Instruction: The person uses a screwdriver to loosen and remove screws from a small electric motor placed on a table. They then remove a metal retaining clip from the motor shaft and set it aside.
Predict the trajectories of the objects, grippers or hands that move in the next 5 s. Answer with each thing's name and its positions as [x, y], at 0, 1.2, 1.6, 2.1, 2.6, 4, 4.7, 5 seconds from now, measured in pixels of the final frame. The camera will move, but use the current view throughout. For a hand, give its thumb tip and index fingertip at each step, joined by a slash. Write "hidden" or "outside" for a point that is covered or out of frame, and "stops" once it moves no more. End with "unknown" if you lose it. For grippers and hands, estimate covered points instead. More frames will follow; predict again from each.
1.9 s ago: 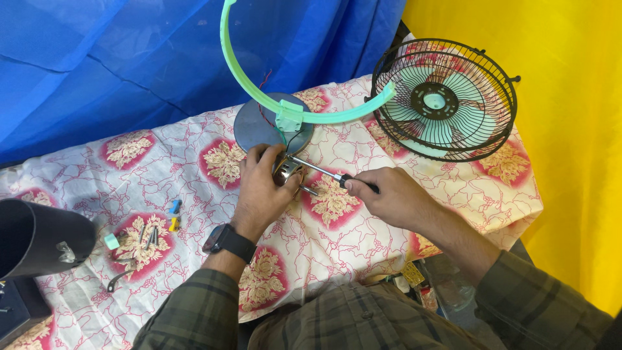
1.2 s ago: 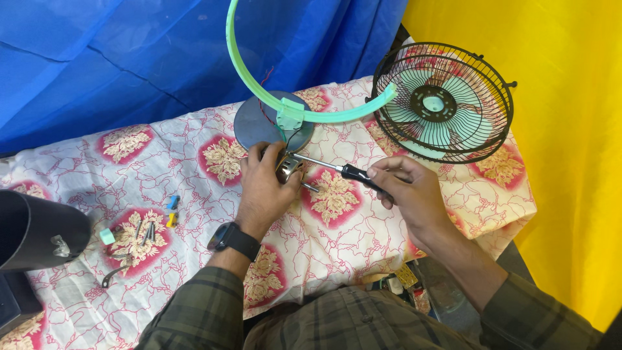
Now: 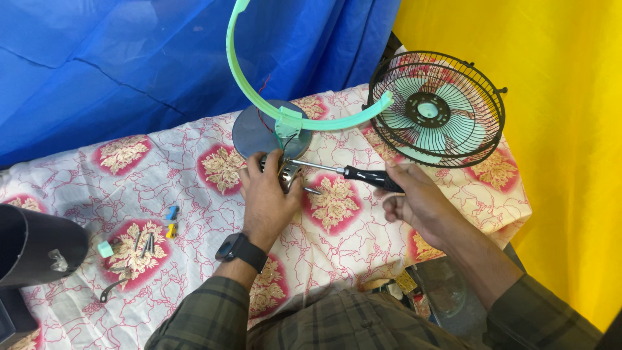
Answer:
right hand: [394, 168]/[391, 178] [390, 186]/[391, 166] [388, 187]/[391, 174] [390, 187]/[392, 170] [394, 185]/[396, 169] [389, 176]/[391, 164] [394, 156]/[383, 171] [395, 171]/[390, 164]

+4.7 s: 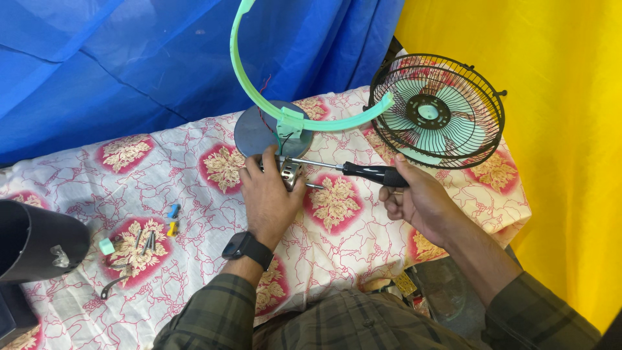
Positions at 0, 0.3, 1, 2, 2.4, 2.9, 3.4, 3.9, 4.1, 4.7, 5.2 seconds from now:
right hand: [394, 154]/[383, 170] [395, 170]/[390, 163] [385, 176]/[387, 163] [392, 181]/[392, 168] [386, 186]/[385, 170] [385, 181]/[388, 161] [389, 176]/[391, 161] [382, 170]/[380, 171] [388, 184]/[388, 168] [384, 181]/[382, 170] [381, 175]/[380, 170]

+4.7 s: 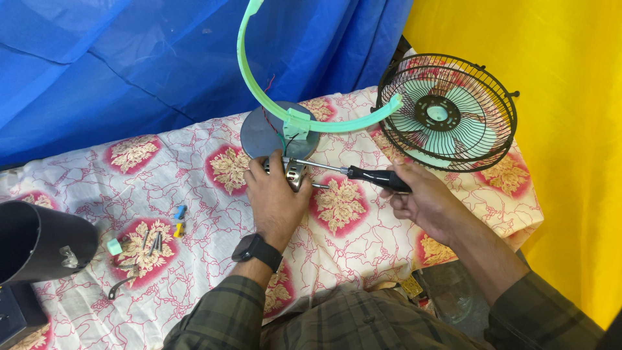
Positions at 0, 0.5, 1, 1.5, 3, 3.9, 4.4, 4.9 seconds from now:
left hand: [307, 178]/[276, 152] [307, 177]/[275, 151] [307, 178]/[276, 150] [305, 176]/[272, 150] [303, 178]/[270, 154] [277, 157]/[273, 148] [266, 157]/[269, 157] [269, 152]/[269, 157]
right hand: [392, 183]/[390, 172] [389, 177]/[388, 172] [401, 183]/[402, 160] [390, 166]/[387, 178] [385, 180]/[385, 158] [384, 179]/[386, 164] [384, 165]/[383, 154] [380, 153]/[377, 166]

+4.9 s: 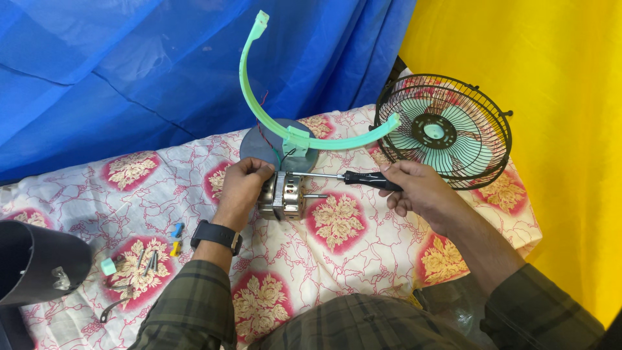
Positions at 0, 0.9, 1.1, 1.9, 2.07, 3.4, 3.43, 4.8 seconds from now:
right hand: [381, 167]/[378, 179] [387, 172]/[383, 169] [388, 163]/[386, 181] [383, 178]/[383, 171] [383, 177]/[383, 171] [388, 168]/[385, 165] [389, 167]/[385, 164] [384, 182]/[383, 166]

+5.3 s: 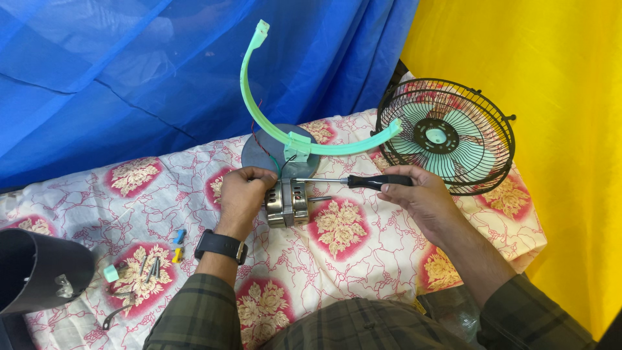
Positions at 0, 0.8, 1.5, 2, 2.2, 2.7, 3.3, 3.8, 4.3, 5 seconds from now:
black-handled screwdriver: [353, 181] [354, 180] [352, 185] [357, 212] [362, 213] [369, 182] [306, 161] [314, 162] [311, 157] [315, 154]
left hand: [271, 179]/[273, 178] [270, 174]/[264, 180] [242, 195]/[244, 194] [273, 176]/[260, 186] [303, 187]/[271, 182] [295, 184]/[277, 177] [296, 190]/[284, 178] [296, 191]/[289, 176] [279, 180]/[272, 174] [279, 177]/[280, 181]
right hand: [386, 188]/[387, 173] [389, 186]/[389, 173] [387, 191]/[382, 184] [383, 228]/[370, 226] [388, 231]/[375, 225] [363, 202]/[363, 196] [301, 181]/[305, 175] [310, 182]/[316, 186] [301, 180]/[304, 182] [300, 178]/[301, 178]

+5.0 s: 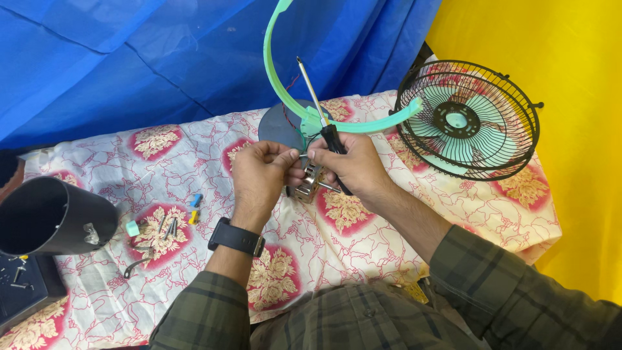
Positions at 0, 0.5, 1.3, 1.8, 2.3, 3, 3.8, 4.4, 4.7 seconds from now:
black-handled screwdriver: [328, 130] [335, 130] [339, 128] [338, 130] [334, 139] [324, 144] [326, 144] [324, 146] [319, 150]
left hand: [292, 152]/[293, 156] [296, 153]/[300, 150] [302, 154]/[304, 152] [304, 156]/[302, 153] [307, 160]/[305, 150] [301, 162]/[301, 155] [304, 165]/[304, 155] [302, 167]/[297, 145] [297, 157]/[300, 167]
right hand: [312, 153]/[313, 153] [319, 154]/[317, 149] [323, 152]/[319, 147] [323, 149]/[321, 152] [321, 151]/[327, 171] [314, 160]/[318, 163] [315, 160]/[317, 169] [313, 160]/[313, 168] [309, 165]/[312, 174]

